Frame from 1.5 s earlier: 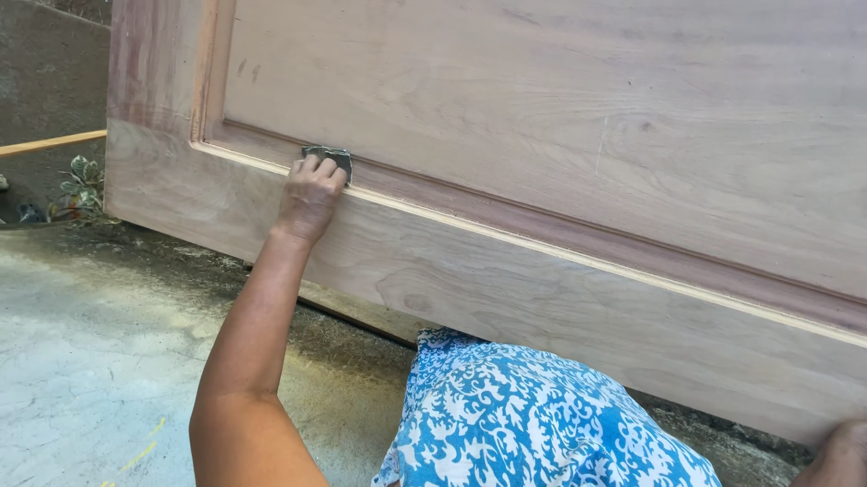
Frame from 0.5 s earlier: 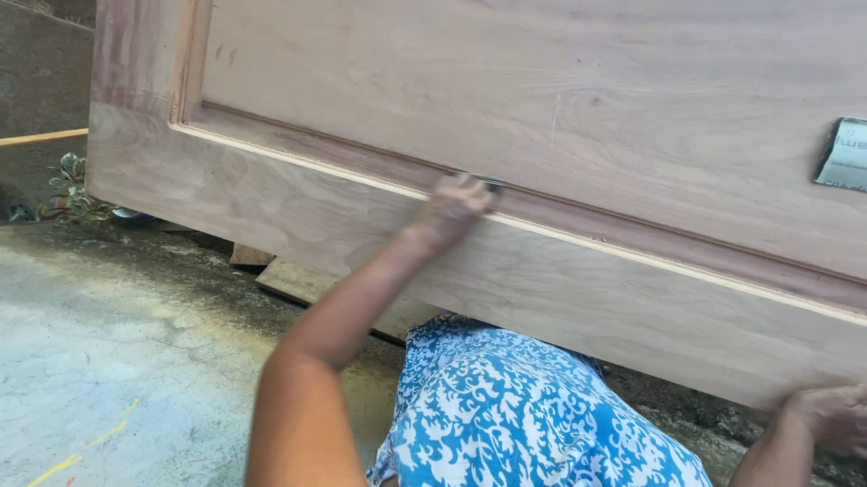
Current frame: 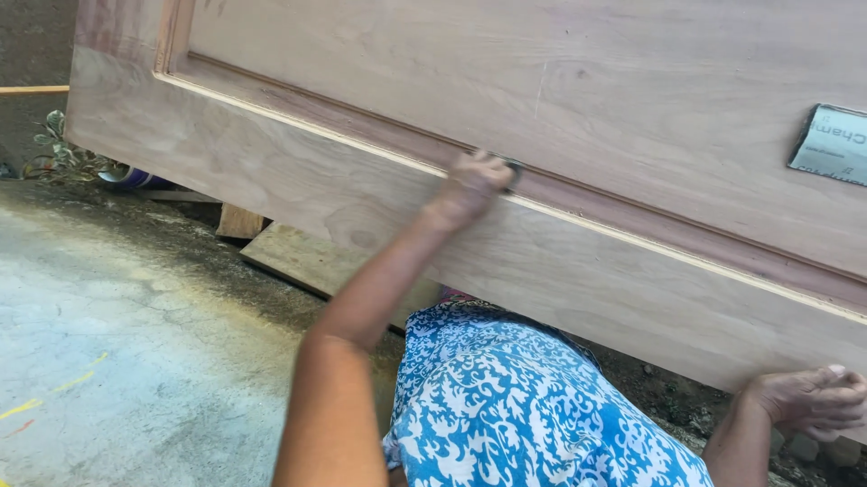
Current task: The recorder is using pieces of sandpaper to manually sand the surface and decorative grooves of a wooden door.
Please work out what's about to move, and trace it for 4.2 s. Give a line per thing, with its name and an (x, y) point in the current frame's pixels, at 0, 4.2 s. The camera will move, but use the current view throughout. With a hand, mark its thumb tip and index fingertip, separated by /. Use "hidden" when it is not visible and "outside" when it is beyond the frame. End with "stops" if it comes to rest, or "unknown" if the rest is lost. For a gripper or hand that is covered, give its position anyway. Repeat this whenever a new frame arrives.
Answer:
small dark sandpaper piece: (501, 172) (195, 51)
left hand: (499, 178)/(501, 180) (199, 69)/(207, 70)
right hand: (837, 371)/(851, 384) (700, 378)/(694, 397)

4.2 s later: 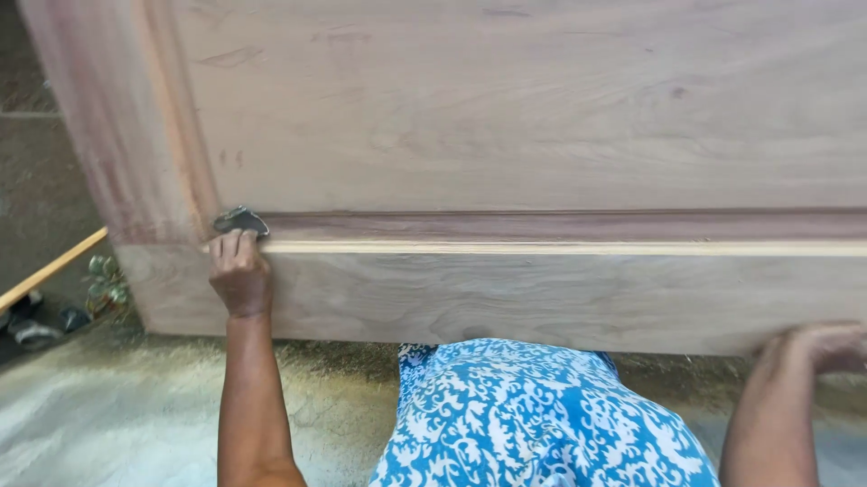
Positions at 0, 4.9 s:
small dark sandpaper piece: (241, 223) (596, 232)
left hand: (252, 238)/(258, 234) (604, 253)/(608, 247)

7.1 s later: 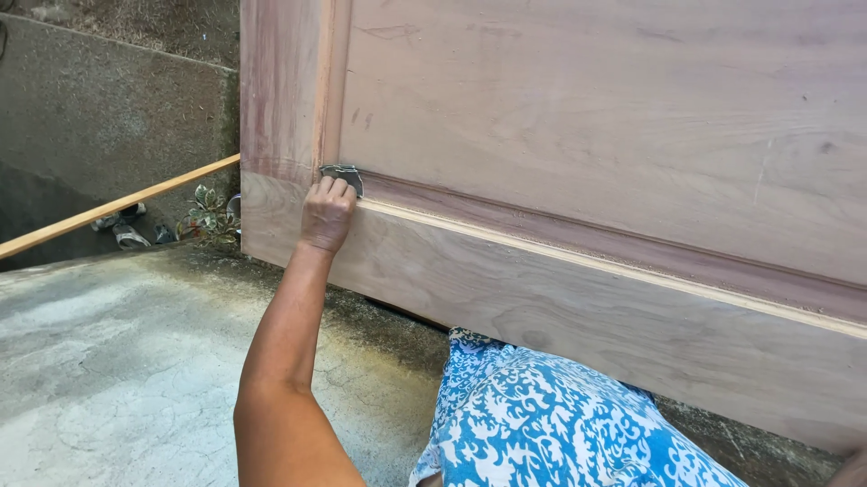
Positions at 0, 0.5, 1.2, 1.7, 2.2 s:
small dark sandpaper piece: (341, 179) (515, 215) (513, 213) (807, 294) outside
left hand: (347, 197)/(349, 198) (524, 236)/(522, 233) (513, 235)/(522, 227) (813, 321)/(813, 318) outside

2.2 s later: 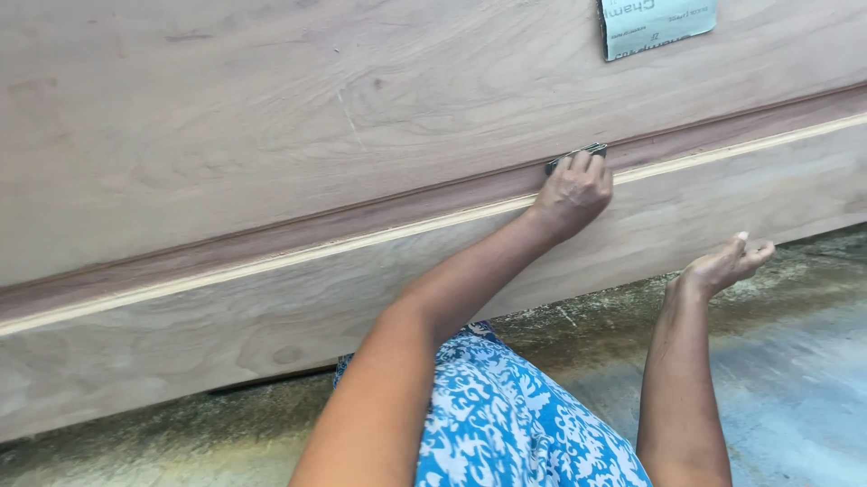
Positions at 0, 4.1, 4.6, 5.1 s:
small dark sandpaper piece: (578, 158) (60, 302) (101, 296) (239, 246)
left hand: (588, 176)/(586, 180) (75, 308)/(73, 316) (107, 303)/(113, 308) (233, 263)/(239, 263)

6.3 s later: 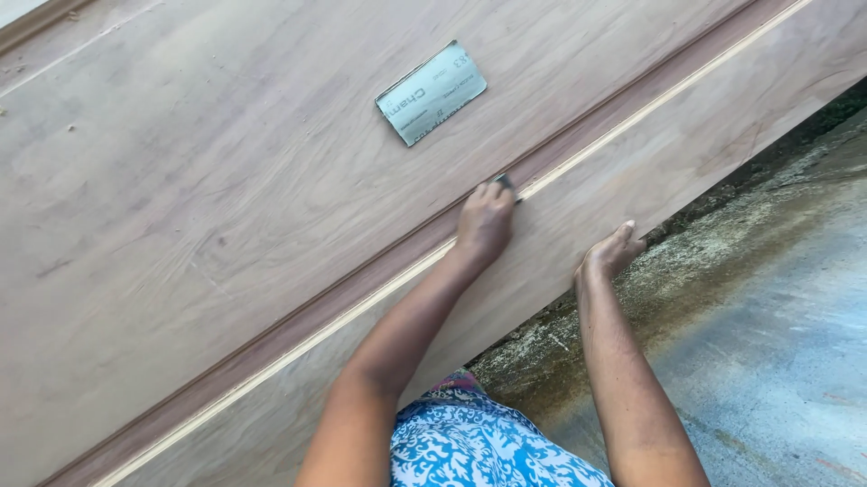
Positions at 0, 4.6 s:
small dark sandpaper piece: (503, 187) (115, 468)
left hand: (498, 207)/(506, 201) (128, 482)/(133, 471)

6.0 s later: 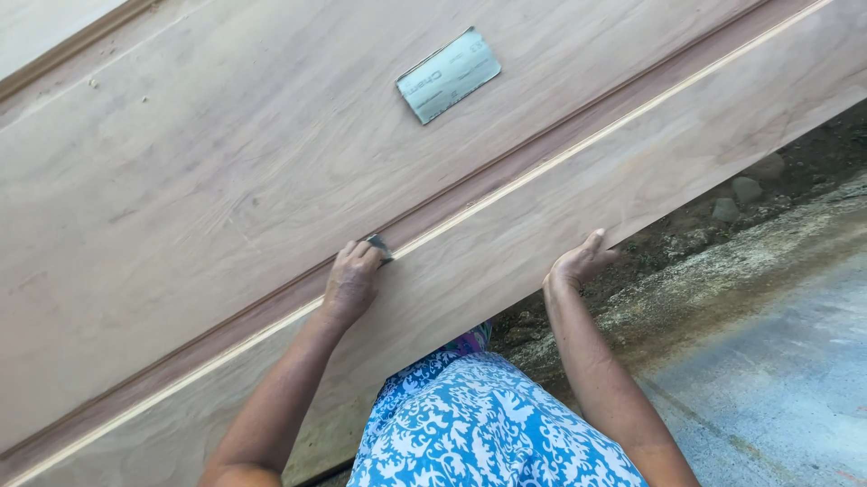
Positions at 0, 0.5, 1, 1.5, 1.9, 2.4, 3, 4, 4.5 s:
small dark sandpaper piece: (375, 250) (563, 133) (512, 181) (478, 197) (593, 122) (722, 14) (551, 139) (566, 142) (566, 142)
large pale blue sandpaper sheet: (448, 76) (448, 76) (448, 76) (448, 76) (448, 76) (448, 76) (448, 76) (438, 92) (306, 331)
left hand: (370, 266)/(381, 261) (559, 155)/(568, 144) (499, 202)/(510, 192) (468, 218)/(480, 209) (584, 145)/(595, 138) (726, 37)/(728, 34) (555, 154)/(560, 146) (457, 119)/(420, 84) (352, 340)/(315, 355)
right hand: (602, 234)/(619, 242) (605, 233)/(618, 243) (698, 201)/(687, 212) (689, 193)/(678, 195) (773, 158)/(767, 169) (858, 74)/(857, 87) outside (855, 46)/outside (866, 26)/outside

